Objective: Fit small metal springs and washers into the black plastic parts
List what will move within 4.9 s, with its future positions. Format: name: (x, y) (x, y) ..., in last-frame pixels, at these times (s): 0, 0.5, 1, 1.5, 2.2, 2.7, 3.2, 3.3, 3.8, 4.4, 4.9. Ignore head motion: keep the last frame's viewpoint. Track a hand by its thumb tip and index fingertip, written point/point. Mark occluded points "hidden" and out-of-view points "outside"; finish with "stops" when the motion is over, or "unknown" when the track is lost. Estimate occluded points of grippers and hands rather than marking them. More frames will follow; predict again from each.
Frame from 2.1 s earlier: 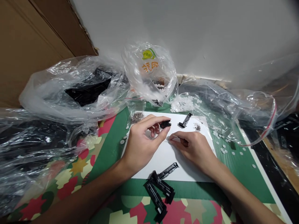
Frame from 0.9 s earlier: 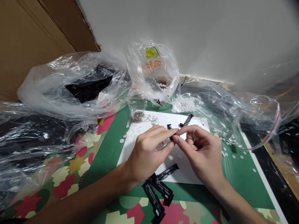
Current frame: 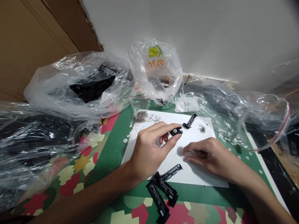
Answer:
black plastic bracket: (176, 131) (176, 132) (174, 128) (178, 133) (177, 137) (176, 137) (186, 142) (185, 139) (193, 156) (191, 155) (196, 167)
small white washer: (175, 131) (176, 132) (174, 128) (177, 135) hidden hidden hidden hidden (191, 156) (190, 153) (193, 155)
white plastic disc washer: (180, 151) (180, 151) (184, 144) (188, 139) hidden hidden (191, 147) (190, 144) (198, 158) (196, 156) (200, 160)
left hand: (178, 135)/(181, 128) (179, 135)/(182, 130) (176, 131)/(181, 125) (180, 139)/(184, 132) (179, 145)/(185, 137) (182, 147)/(185, 140) (186, 149)/(193, 143) (186, 150)/(193, 142) (194, 163)/(203, 153) (192, 158)/(201, 155) (201, 162)/(201, 162)
right hand: (185, 159)/(185, 159) (186, 153)/(181, 158) (182, 149)/(181, 154) (189, 141)/(186, 144) (186, 143)/(186, 146) (185, 143)/(188, 146) (236, 141)/(239, 142) (259, 144)/(262, 147) (256, 146)/(256, 147) (251, 146)/(258, 152) (263, 168)/(264, 172)

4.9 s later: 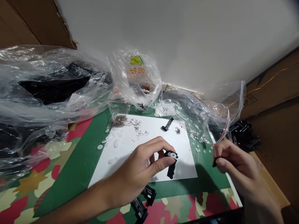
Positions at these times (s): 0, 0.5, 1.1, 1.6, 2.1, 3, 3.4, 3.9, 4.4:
black plastic bracket: (171, 164) (167, 168) (163, 161) (163, 165) (162, 165) (164, 145) (165, 143) (162, 149) (166, 143)
small black plastic cap: (215, 162) (172, 158) (165, 149) (166, 154) (166, 152) (160, 141) (163, 144) (160, 149) (159, 140)
left hand: (175, 158)/(175, 159) (176, 160)/(171, 167) (171, 151)/(170, 159) (169, 150)/(170, 164) (171, 150)/(171, 162) (168, 144)/(172, 144) (168, 143)/(172, 143) (166, 142)/(168, 150) (160, 132)/(164, 137)
right hand: (216, 157)/(218, 160) (172, 158)/(177, 159) (169, 154)/(168, 150) (169, 157)/(169, 155) (168, 157)/(168, 154) (161, 160)/(168, 138) (173, 144)/(168, 145) (173, 146)/(167, 148) (169, 144)/(165, 145)

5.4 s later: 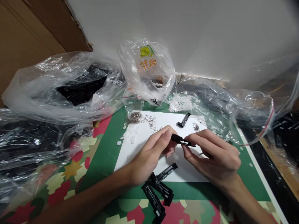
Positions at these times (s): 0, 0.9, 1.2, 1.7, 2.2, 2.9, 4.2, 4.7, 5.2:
black plastic bracket: (183, 141) (180, 143) (180, 147) (180, 147) (180, 149) (180, 148) (182, 135) hidden hidden
small black plastic cap: (175, 138) hidden hidden hidden hidden hidden (171, 133) hidden hidden
thin metal pick tool: hidden (193, 135) (192, 137) (190, 136) (188, 138) (189, 137) hidden hidden hidden
left hand: (171, 130)/(175, 147) (173, 146)/(175, 147) (175, 148)/(176, 150) (176, 147)/(176, 151) (178, 148)/(177, 153) (176, 147)/(176, 153) (167, 137)/(171, 132) (169, 141)/(178, 143) (169, 144)/(173, 146)
right hand: (186, 143)/(185, 145) (190, 133)/(182, 143) (191, 132)/(185, 144) (186, 135)/(185, 147) (186, 134)/(185, 147) (186, 135)/(184, 149) (182, 138)/(178, 134) outside outside

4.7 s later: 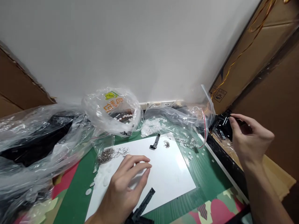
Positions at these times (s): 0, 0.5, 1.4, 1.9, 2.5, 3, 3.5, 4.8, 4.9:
black plastic bracket: (156, 142) (156, 142) (149, 159) (144, 169) (145, 170) (151, 173) (149, 173) (137, 179) (136, 176)
left hand: (144, 170)/(152, 169) (146, 173)/(150, 173) (144, 170)/(148, 152) (140, 175)/(152, 162) (142, 171)/(146, 183) (152, 175)/(154, 185) (150, 172)/(150, 190) (137, 171)/(136, 194) (135, 169)/(134, 192)
right hand: (231, 118)/(230, 116) (230, 114)/(227, 112) (151, 163)/(150, 163) (178, 143)/(180, 148) (182, 151)/(184, 155) (153, 171)/(154, 171) (156, 170)/(150, 171) (116, 172)/(114, 177) (115, 172)/(113, 176)

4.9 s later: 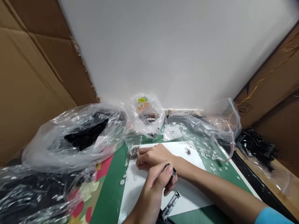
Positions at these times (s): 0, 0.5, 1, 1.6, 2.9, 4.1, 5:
black plastic bracket: (172, 170) (166, 158) (173, 162) (171, 165) (174, 168) (176, 168) (149, 159)
small white washer: hidden hidden (173, 162) (170, 164) (176, 167) hidden hidden
white plastic disc washer: hidden (167, 148) (182, 158) hidden (179, 166) (178, 166) hidden
left hand: (173, 163)/(169, 184) (169, 155)/(169, 172) (177, 164)/(177, 164) (176, 164)/(178, 169) (179, 170)/(181, 167) (179, 172)/(184, 166) (151, 152)/(151, 170)
right hand: (143, 165)/(142, 169) (166, 148)/(167, 149) (181, 158)/(182, 158) (180, 163)/(177, 162) (181, 165)/(179, 166) (178, 164)/(176, 157) (208, 136)/(203, 144)

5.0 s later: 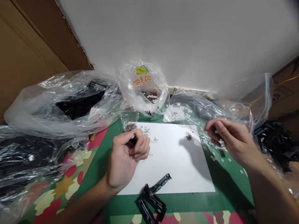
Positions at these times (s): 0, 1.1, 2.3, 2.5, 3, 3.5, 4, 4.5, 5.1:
black plastic bracket: (133, 141) (145, 152) (156, 152) (157, 159) (160, 160) (159, 160) (157, 164) (167, 161) (166, 158)
small black plastic cap: hidden hidden (178, 156) (166, 155) (163, 159) (160, 159) (157, 158) (173, 154) (168, 151)
white plastic disc washer: hidden (147, 149) (159, 151) (158, 158) hidden hidden hidden hidden hidden
left hand: (137, 133)/(134, 153) (151, 144)/(148, 165) (162, 151)/(162, 163) (163, 164)/(166, 168) (167, 165)/(167, 167) (168, 159)/(162, 174) (160, 156)/(152, 174) (167, 151)/(173, 163) (166, 145)/(166, 153)
right hand: (214, 125)/(205, 133) (245, 152)/(245, 150) (180, 152)/(181, 156) (170, 152)/(172, 158) (169, 156)/(175, 163) (165, 162)/(180, 165) (158, 173)/(152, 153) (166, 168)/(170, 154) (166, 158)/(170, 148)

